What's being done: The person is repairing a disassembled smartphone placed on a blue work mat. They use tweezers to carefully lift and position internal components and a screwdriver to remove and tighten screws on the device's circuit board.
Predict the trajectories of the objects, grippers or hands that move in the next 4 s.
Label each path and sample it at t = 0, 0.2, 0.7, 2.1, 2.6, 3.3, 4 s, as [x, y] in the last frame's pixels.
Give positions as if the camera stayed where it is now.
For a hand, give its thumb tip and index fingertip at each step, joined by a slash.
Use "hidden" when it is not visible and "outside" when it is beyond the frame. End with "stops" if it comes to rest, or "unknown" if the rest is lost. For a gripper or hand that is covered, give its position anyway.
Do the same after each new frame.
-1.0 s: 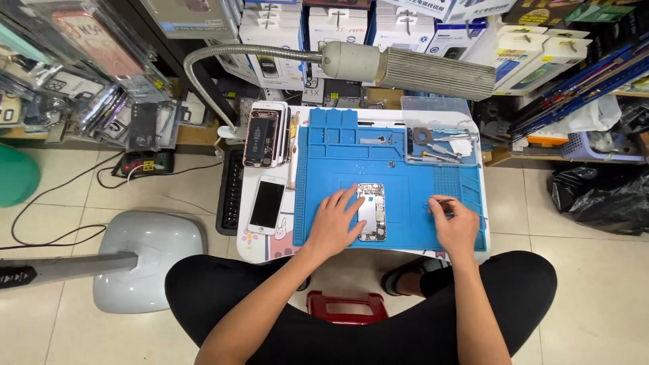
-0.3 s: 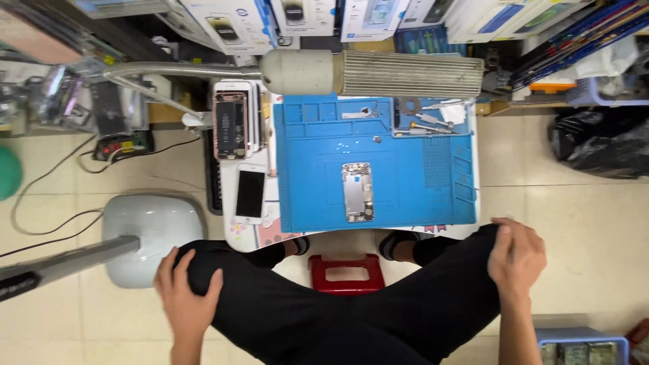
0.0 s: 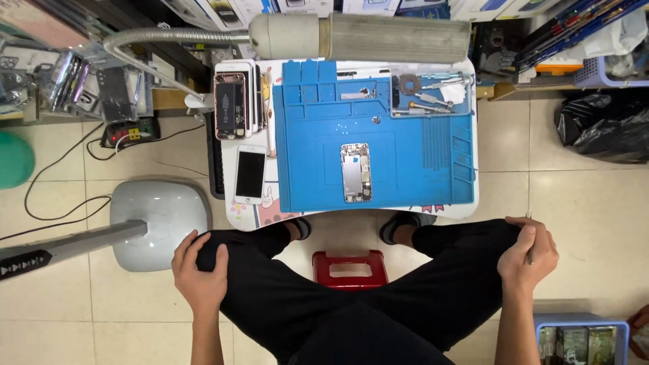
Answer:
thin metal tweezers: [529, 251] [521, 243] [504, 254] [526, 149] [512, 140] [528, 136] [555, 186]
left hand: [220, 247]/[208, 235] [215, 242]/[211, 232] [293, 276]/[284, 267] outside outside outside outside
right hand: [533, 231]/[510, 222] [516, 233]/[513, 226] [505, 240]/[508, 228] [516, 134]/[501, 141] [506, 130]/[493, 137] [526, 123]/[503, 133] [538, 159]/[521, 160]

